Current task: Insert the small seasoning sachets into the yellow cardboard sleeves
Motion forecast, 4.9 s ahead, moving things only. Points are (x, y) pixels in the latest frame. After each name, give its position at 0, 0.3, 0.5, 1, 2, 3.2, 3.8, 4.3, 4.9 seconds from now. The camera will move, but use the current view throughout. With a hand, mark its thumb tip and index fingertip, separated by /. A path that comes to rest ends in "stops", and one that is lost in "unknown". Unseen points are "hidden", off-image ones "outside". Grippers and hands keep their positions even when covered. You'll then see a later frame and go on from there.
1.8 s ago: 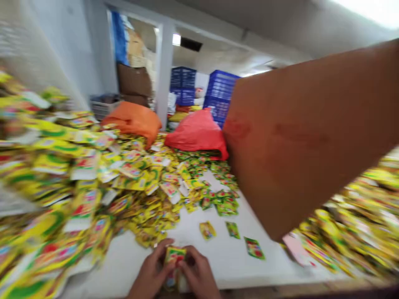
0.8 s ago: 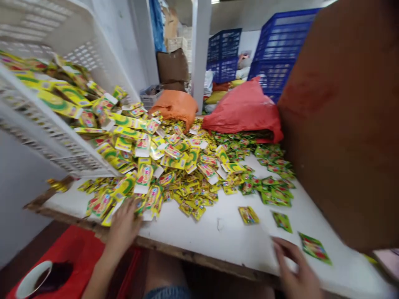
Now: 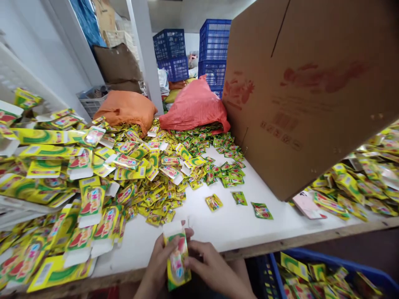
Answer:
yellow cardboard sleeve: (177, 258) (175, 255) (175, 252) (175, 253) (184, 241) (180, 245) (185, 243) (189, 243) (186, 246)
green seasoning sachet: (239, 198) (239, 198) (241, 202) (212, 200) (188, 214) hidden hidden hidden hidden
yellow seasoning sachet: (214, 202) (214, 202) (214, 202) (211, 205) (187, 217) hidden hidden hidden hidden
left hand: (177, 234)/(176, 219) (178, 231)/(176, 218) (179, 229)/(177, 219) (178, 231)/(177, 220) (196, 231)/(192, 226) (192, 231)/(190, 221) (189, 228)/(180, 214) (189, 229)/(187, 225) (186, 230)/(189, 228)
right hand: (191, 247)/(185, 244) (241, 198)/(233, 190) (240, 204)/(237, 198) (217, 211)/(213, 203) (190, 216)/(185, 213) (183, 228)/(184, 231) (196, 225)/(198, 221) (194, 225)/(193, 226) (193, 231)/(191, 226)

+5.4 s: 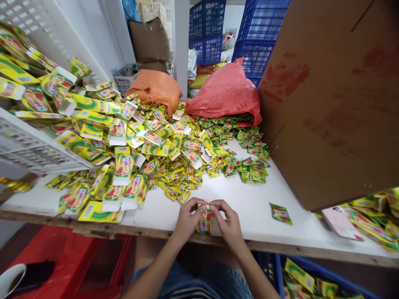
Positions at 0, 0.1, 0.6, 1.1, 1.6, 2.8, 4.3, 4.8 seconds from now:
yellow cardboard sleeve: (205, 218) (204, 218) (223, 223) hidden hidden hidden hidden hidden
yellow cardboard sleeve: (133, 189) (133, 189) (133, 189) (133, 189) (151, 186) (184, 198) stops
yellow seasoning sachet: hidden hidden hidden hidden (215, 174) (215, 174) (269, 180) (292, 203)
left hand: (206, 205)/(208, 204) (204, 208)/(207, 206) (215, 219)/(210, 200) (178, 186)/(173, 173) (157, 195)/(152, 183) (193, 199)/(190, 197) stops
right hand: (213, 206)/(210, 206) (212, 209)/(209, 207) (240, 218)/(235, 214) unknown

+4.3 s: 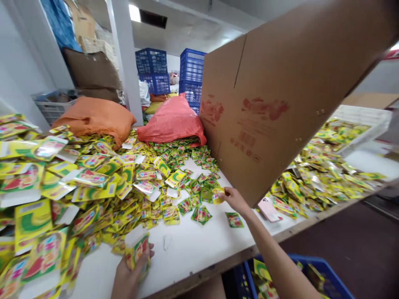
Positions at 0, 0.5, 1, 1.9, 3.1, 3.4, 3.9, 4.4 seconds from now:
yellow cardboard sleeve: (138, 250) (140, 250) (145, 257) (152, 257) (150, 274) (153, 271) stops
green seasoning sachet: (234, 219) (234, 219) (224, 221) (160, 238) hidden hidden hidden hidden
yellow seasoning sachet: (218, 195) (238, 211) (222, 227) (155, 244) hidden hidden hidden hidden
left hand: (149, 248)/(147, 244) (151, 247)/(149, 243) (156, 251)/(158, 252) (162, 259)/(162, 261) (159, 260)/(159, 242) (154, 257)/(145, 242) (153, 257)/(154, 244) (155, 252)/(159, 248)
right hand: (218, 194)/(221, 198) (238, 211)/(241, 215) (224, 219)/(225, 217) (161, 240)/(158, 240) (151, 261)/(154, 267) (166, 254)/(166, 245) (164, 247)/(161, 241) (161, 251)/(160, 250)

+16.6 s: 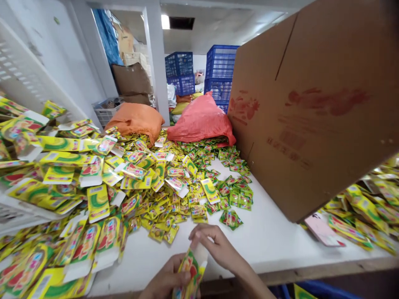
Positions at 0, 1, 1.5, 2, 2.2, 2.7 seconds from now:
yellow cardboard sleeve: (190, 271) (179, 263) (183, 266) (193, 256) (191, 258) (192, 262)
yellow seasoning sachet: (199, 213) (199, 213) (199, 213) (207, 234) (210, 232) (187, 246)
green seasoning sachet: (212, 208) (224, 219) (219, 221) (209, 229) (215, 227) (191, 244)
left hand: (191, 274)/(199, 270) (185, 255)/(190, 247) (190, 253)/(191, 246) (202, 248)/(199, 238) (201, 249)/(199, 245) (206, 260)/(202, 258)
right hand: (198, 231)/(192, 246) (222, 212)/(221, 212) (219, 219)/(228, 212) (208, 241)/(204, 233) (211, 228)/(209, 226) (193, 243)/(189, 249)

